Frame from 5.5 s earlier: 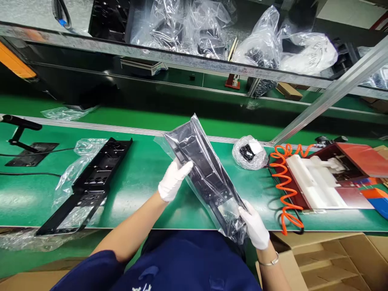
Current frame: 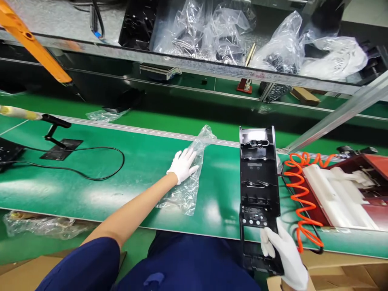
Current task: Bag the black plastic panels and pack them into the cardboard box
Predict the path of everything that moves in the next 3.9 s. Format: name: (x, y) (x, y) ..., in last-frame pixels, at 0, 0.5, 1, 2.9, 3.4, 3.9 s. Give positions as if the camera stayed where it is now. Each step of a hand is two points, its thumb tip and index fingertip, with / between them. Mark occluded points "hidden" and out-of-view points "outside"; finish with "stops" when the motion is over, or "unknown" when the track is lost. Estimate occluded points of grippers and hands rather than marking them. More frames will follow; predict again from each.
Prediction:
black plastic panel: (259, 198) (267, 200) (263, 198) (220, 170) (211, 168) (189, 186)
clear plastic bag: (188, 174) (184, 175) hidden (210, 165) stops
left hand: (197, 167)/(197, 156) (186, 139)/(183, 138) unknown
right hand: (264, 226)/(266, 240) (269, 226)/(270, 240) (267, 226)/(267, 239) (236, 214)/(236, 218) (235, 219)/(237, 224) (236, 227)/(234, 232)

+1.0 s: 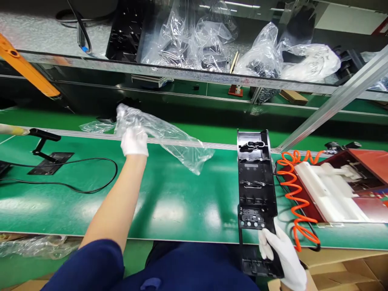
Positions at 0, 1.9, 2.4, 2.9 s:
black plastic panel: (257, 198) (213, 173) (204, 171) (179, 191)
right hand: (261, 226)/(263, 239) (229, 216)/(230, 220) (228, 221)/(231, 226) (228, 229)/(228, 235)

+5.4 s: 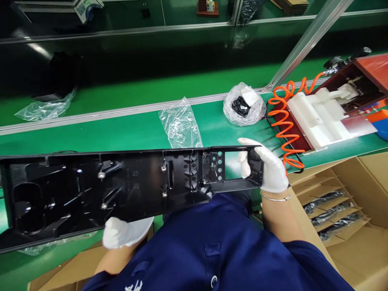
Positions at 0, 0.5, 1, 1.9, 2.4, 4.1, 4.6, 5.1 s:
black plastic panel: (139, 184) (144, 181) (177, 170) (187, 173) (180, 174) (147, 172) (148, 169) (152, 168)
right hand: (255, 147)/(238, 140) (254, 146)/(237, 142) (265, 151)/(241, 148) (263, 177)/(237, 159) (257, 188)/(231, 168) (251, 176)/(235, 170) (252, 179)/(237, 173) (244, 184)/(229, 174)

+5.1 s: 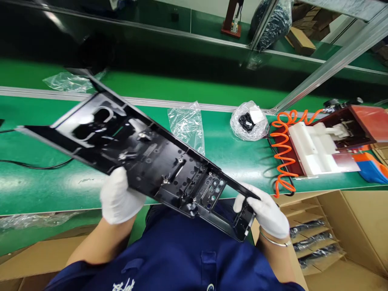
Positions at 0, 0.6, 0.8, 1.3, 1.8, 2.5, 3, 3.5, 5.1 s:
black plastic panel: (158, 163) (209, 169) (210, 168) (202, 166) (200, 167) (209, 170) (216, 175) (207, 174) (163, 158)
left hand: (120, 162)/(135, 145) (132, 140)/(154, 137) (137, 139)/(158, 128) (132, 136)/(149, 128) (130, 133)/(148, 127) (131, 131)/(152, 129) (142, 129)/(156, 132) (132, 131)/(148, 126) (121, 137)/(147, 120)
right hand: (242, 196)/(227, 184) (265, 182)/(254, 178) (265, 181)/(257, 184) (268, 183)/(256, 178) unknown

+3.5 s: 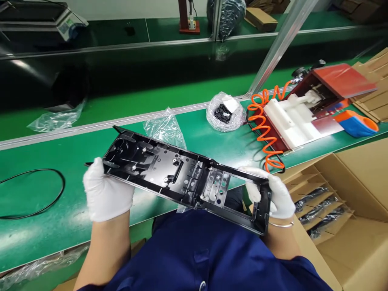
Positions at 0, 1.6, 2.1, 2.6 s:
black plastic panel: (179, 176) (131, 173) (122, 178) (168, 176)
small black plastic part: hidden hidden (225, 110) (195, 118)
left hand: (96, 155)/(111, 146) (70, 167)/(105, 141) (44, 182)/(97, 143) (112, 159)/(145, 136)

